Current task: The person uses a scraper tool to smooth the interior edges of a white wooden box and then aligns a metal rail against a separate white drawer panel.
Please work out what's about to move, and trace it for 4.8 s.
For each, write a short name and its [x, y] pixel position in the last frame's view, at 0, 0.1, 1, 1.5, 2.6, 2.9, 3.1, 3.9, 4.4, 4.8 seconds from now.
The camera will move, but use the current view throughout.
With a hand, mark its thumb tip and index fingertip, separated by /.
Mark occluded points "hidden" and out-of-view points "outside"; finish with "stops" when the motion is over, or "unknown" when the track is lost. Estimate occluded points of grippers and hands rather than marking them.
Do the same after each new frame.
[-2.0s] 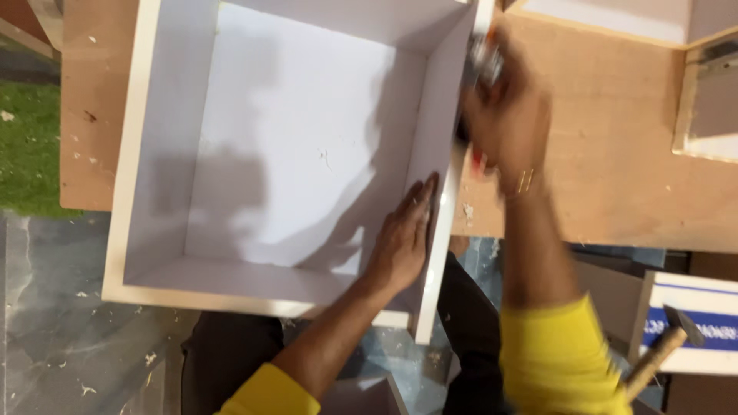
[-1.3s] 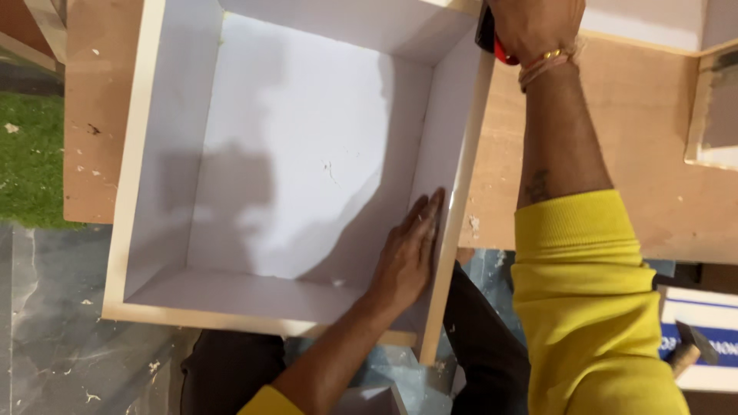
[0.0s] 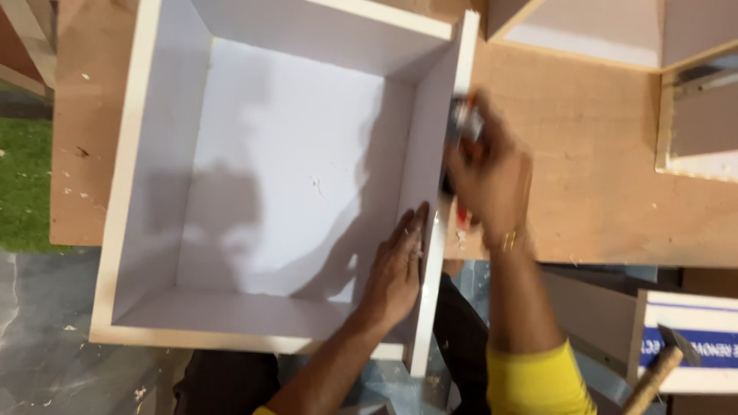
small hand plane with orange knob: [464, 148] [489, 32] [485, 47] [493, 15] [479, 100] [484, 59] [461, 159] [502, 29] [471, 141] [485, 103]
right hand: [458, 144]/[485, 95] [481, 27]/[502, 1] [477, 38]/[502, 1] [485, 2]/outside [475, 98]/[502, 51] [475, 47]/[500, 9] [461, 144]/[488, 93] [494, 27]/outside [470, 133]/[497, 77] [477, 96]/[509, 49]

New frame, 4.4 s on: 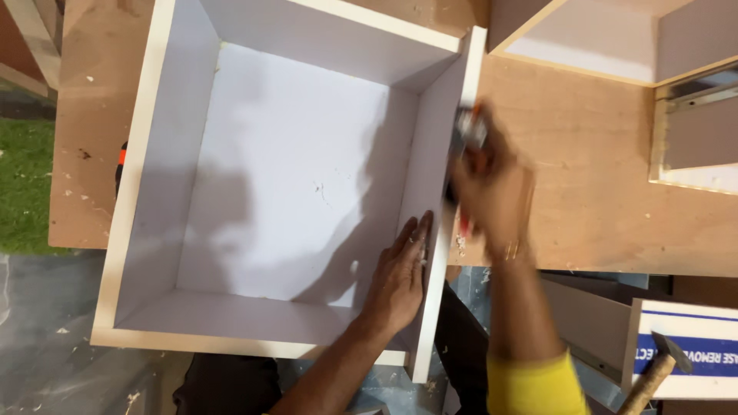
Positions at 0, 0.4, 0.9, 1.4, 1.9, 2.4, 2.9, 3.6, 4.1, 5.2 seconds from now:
small hand plane with orange knob: [466, 154] [479, 117] [488, 41] [486, 85] [449, 306] [470, 169] [474, 140] outside outside outside
left hand: [425, 256]/[428, 215] [422, 254]/[431, 215] [419, 254]/[427, 216] [422, 256]/[431, 217] [422, 247]/[429, 208] [426, 248]/[435, 209] [425, 242]/[433, 208] outside/[508, 363] outside [437, 312]/[399, 235]
right hand: [464, 147]/[490, 94] [471, 111]/[502, 66] [478, 27]/outside [478, 78]/[502, 36] [436, 307]/[467, 258] [465, 169]/[493, 122] [468, 143]/[495, 96] outside outside outside

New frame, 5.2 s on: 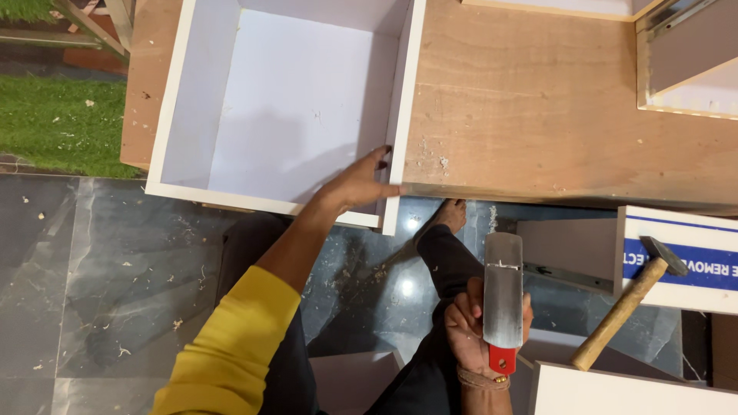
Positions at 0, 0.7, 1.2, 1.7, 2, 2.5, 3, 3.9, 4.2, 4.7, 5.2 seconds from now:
small hand plane with orange knob: [503, 294] [420, 250] [403, 238] [403, 246] [407, 200] [409, 149] [403, 212] [411, 154] [411, 152] [409, 127] [406, 169]
left hand: [408, 192]/[383, 148] [415, 156]/[390, 138] [394, 132]/[395, 117] [394, 135]/[397, 119] [396, 134]/[399, 115] [393, 136]/[399, 118] [394, 139]/[397, 121] [394, 141]/[397, 121] [394, 140]/[394, 120] [384, 134]/[397, 118] [392, 140]/[396, 121]
right hand: [527, 293]/[494, 299] [408, 254]/[432, 211] [393, 243]/[410, 199] [390, 251]/[408, 211] [396, 208]/[415, 168] [399, 158]/[418, 117] [392, 220]/[406, 182] [402, 156]/[421, 119] [403, 157]/[419, 117] [401, 129]/[418, 90] [398, 169]/[415, 129]

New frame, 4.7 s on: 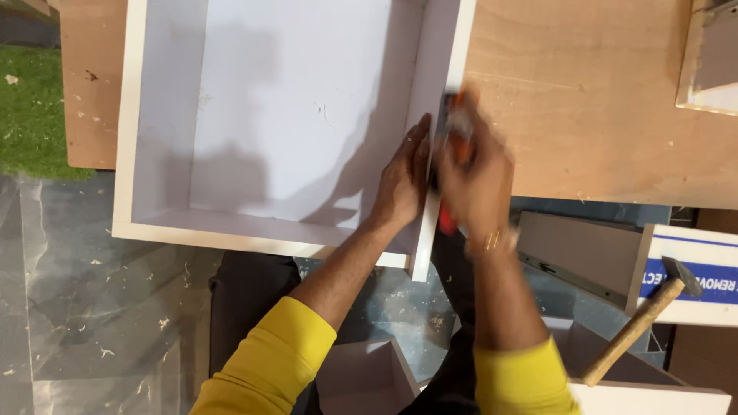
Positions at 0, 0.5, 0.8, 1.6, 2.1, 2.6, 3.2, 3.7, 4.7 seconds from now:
small hand plane with orange knob: [453, 143] [447, 204] [467, 83] [469, 88] [484, 50] outside outside [476, 84] [531, 127]
left hand: [412, 136]/[429, 113] [424, 148]/[429, 118] [424, 140]/[427, 113] [426, 145]/[429, 119] [439, 157]/[429, 128] [458, 182]/[427, 139] [456, 196]/[424, 146] [456, 193]/[424, 148] outside
right hand: [443, 144]/[473, 94] [436, 201]/[466, 152] [461, 79]/[488, 28] [461, 87]/[489, 28] [476, 44]/outside outside outside [470, 69]/[498, 4] [547, 120]/[561, 94]

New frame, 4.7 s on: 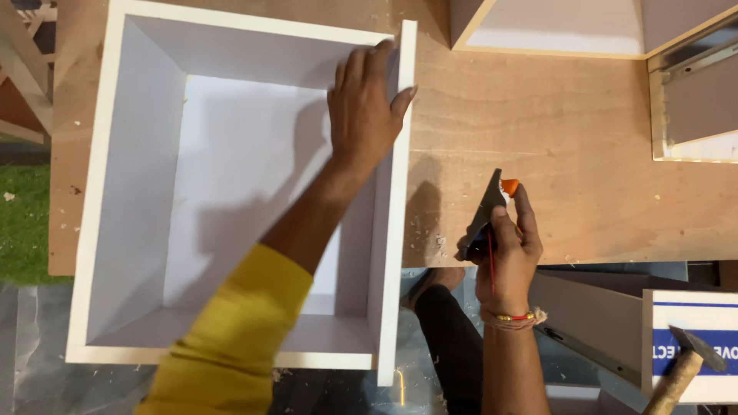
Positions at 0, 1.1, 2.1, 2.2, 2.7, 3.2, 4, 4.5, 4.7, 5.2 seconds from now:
small hand plane with orange knob: [487, 219] [483, 216] [488, 224] [488, 223] [482, 216] [470, 206] [464, 195] [460, 196] [462, 192] [478, 195]
left hand: [418, 99]/[384, 47] [396, 277]/[384, 201] [409, 338]/[374, 237] [411, 307]/[376, 224] [405, 326]/[374, 225] [404, 195]/[392, 136] [422, 47]/[411, 18] [426, 51]/[409, 22] [430, 43]/[404, 11] [412, 207]/[382, 149]
right hand: [499, 214]/[511, 185] [498, 208]/[506, 180] [503, 218]/[516, 187] [501, 216]/[515, 185] [495, 208]/[507, 179] [484, 195]/[498, 168] [477, 183]/[490, 158] [473, 185]/[486, 159] [477, 183]/[488, 157] [498, 197]/[500, 158]

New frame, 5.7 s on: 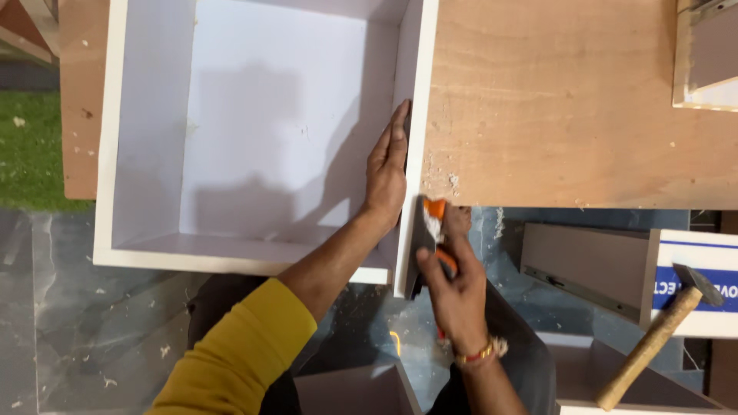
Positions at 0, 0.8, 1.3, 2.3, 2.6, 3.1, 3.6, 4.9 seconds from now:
small hand plane with orange knob: [430, 248] [429, 232] [443, 163] [449, 31] [439, 222] [449, 1] [463, 33] [462, 64]
left hand: [398, 127]/[406, 101] [398, 134]/[407, 108] [401, 137]/[409, 109] [405, 136]/[412, 108] [405, 138]/[413, 108] [408, 138]/[416, 111] [411, 141]/[418, 112] [415, 138]/[424, 110]
right hand: [421, 254]/[448, 210] [420, 241]/[449, 194] [432, 167]/[461, 121] [440, 42]/outside [428, 220]/[461, 168] [441, 7]/outside [455, 32]/outside [458, 65]/[485, 6]

